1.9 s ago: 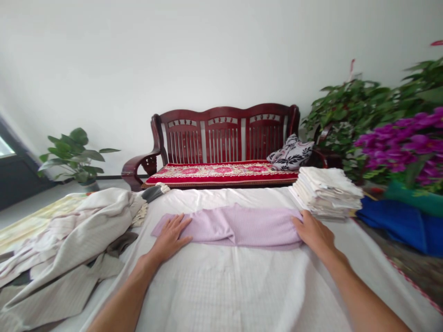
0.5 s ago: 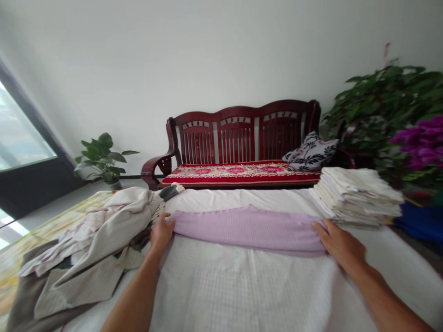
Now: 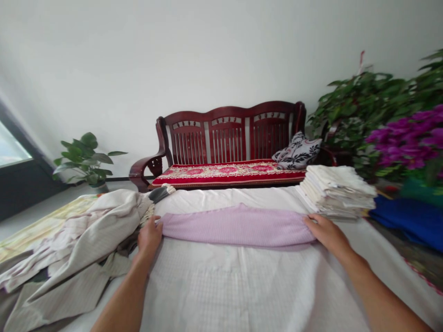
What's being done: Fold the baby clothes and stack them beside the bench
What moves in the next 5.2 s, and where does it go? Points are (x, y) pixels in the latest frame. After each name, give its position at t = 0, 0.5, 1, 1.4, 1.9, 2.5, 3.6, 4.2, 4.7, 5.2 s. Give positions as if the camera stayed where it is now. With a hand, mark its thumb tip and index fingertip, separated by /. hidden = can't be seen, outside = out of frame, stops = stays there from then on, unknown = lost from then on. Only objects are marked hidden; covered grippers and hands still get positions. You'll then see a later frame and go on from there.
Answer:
lilac baby pants: (237, 226) (237, 226) (237, 226) (237, 226) (237, 226) (236, 225) (256, 226) (253, 224) (267, 227) (266, 226)
left hand: (160, 222)/(159, 218) (161, 221)/(159, 218) (209, 230)/(209, 215) (188, 233)/(189, 218) (167, 225)/(163, 218) (172, 217)/(163, 224) (233, 237)/(231, 217) (221, 237)/(227, 217) (228, 239)/(242, 224) (235, 244)/(248, 229)
right hand: (305, 216)/(304, 218) (302, 221)/(308, 223) (263, 230)/(261, 216) (266, 235)/(263, 220) (265, 235)/(263, 219) (265, 235)/(264, 220) (237, 214)/(242, 207) (264, 206)/(267, 193) (289, 215)/(291, 199) (296, 221)/(298, 204)

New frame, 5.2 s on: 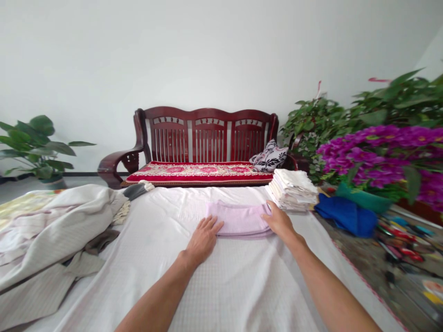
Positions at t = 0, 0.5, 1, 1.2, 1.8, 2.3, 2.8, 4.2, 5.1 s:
lilac baby pants: (240, 219) (238, 220) (236, 220) (237, 220) (240, 219) (227, 215) (214, 225) stops
left hand: (212, 235)/(224, 222) (223, 240)/(227, 225) (205, 211)/(205, 209) (210, 208)/(210, 213) (213, 206)/(212, 204) (198, 200)/(197, 198) (181, 236)/(181, 219) (180, 234)/(185, 228) (178, 239)/(187, 231)
right hand: (264, 214)/(266, 201) (255, 213)/(255, 202) (253, 223)/(250, 213) (259, 219)/(259, 211) (263, 219)/(273, 206) (252, 212)/(261, 195) (241, 222)/(240, 211) (227, 237)/(224, 231) (242, 236)/(228, 225)

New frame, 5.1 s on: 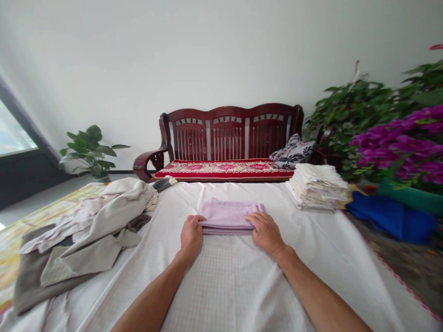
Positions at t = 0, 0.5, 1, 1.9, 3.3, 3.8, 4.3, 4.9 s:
lilac baby pants: (230, 216) (232, 217) (233, 217) (235, 218) (242, 215) (243, 210) (242, 206) (242, 214)
left hand: (197, 227)/(205, 221) (198, 231)/(207, 227) (193, 232)/(207, 229) (215, 216)/(214, 206) (249, 205)/(247, 204) (238, 204)/(242, 198) (252, 219)/(250, 206) (233, 208)/(232, 207)
right hand: (258, 230)/(244, 218) (267, 223)/(257, 223) (273, 221)/(261, 222) (258, 212)/(252, 205) (251, 197)/(242, 201) (253, 208)/(251, 195) (255, 210)/(250, 201) (256, 212)/(252, 202)

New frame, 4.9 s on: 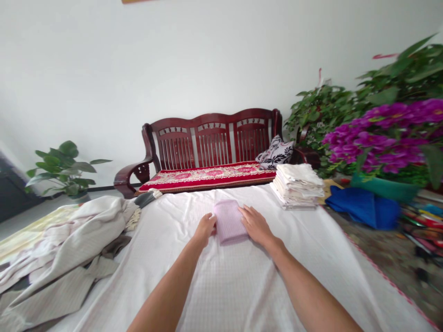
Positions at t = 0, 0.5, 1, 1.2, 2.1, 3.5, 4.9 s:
left hand: (219, 217)/(218, 215) (226, 220)/(223, 224) unknown
right hand: (243, 217)/(238, 208) (243, 216)/(239, 208) (233, 233)/(225, 225) (230, 228)/(226, 223) (232, 224)/(226, 219) (250, 222)/(240, 224) (255, 212)/(251, 211)

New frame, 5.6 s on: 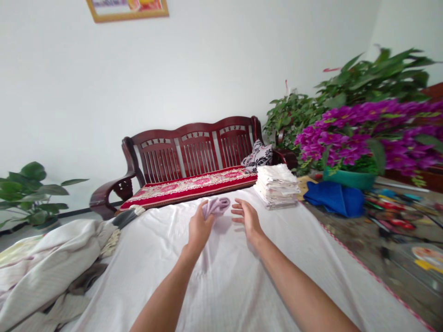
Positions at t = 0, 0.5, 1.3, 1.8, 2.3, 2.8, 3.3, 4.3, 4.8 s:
lilac baby pants: (217, 207) (218, 232) (221, 233) (220, 232) (216, 233) (213, 197) (222, 229) (236, 187) (238, 193)
left hand: (211, 215)/(208, 202) (201, 223)/(201, 225) (220, 233)/(218, 218) (218, 233)/(216, 218) unknown
right hand: (241, 201)/(233, 200) (237, 209)/(232, 214) (233, 220)/(237, 226) (232, 224)/(227, 223) (236, 221)/(229, 218) (232, 203)/(219, 204) (230, 209)/(231, 211) (241, 183)/(241, 175) (242, 188)/(242, 183)

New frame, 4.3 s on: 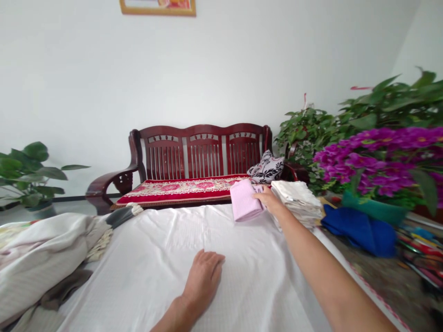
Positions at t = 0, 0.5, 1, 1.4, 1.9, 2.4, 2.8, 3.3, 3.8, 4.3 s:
lilac baby pants: (246, 200) (246, 207) (246, 206) (248, 207) stops
light grey ribbed baby garment: (45, 258) (45, 258) (45, 258) (45, 258) (45, 258) (45, 258) (45, 258) (42, 261) (70, 250) (159, 287)
left hand: (218, 264)/(226, 263) (219, 265)/(227, 265) (219, 267)/(228, 265) (220, 269)/(229, 266) (219, 268)/(229, 265) (218, 269)/(229, 266) (177, 272)/(187, 265) (68, 247)/(58, 233) (49, 223)/(57, 219) (157, 251)/(166, 248)
right hand: (252, 196)/(253, 187) (252, 201)/(252, 195) (249, 203)/(246, 192) (244, 208)/(248, 202) (244, 211)/(245, 205) unknown

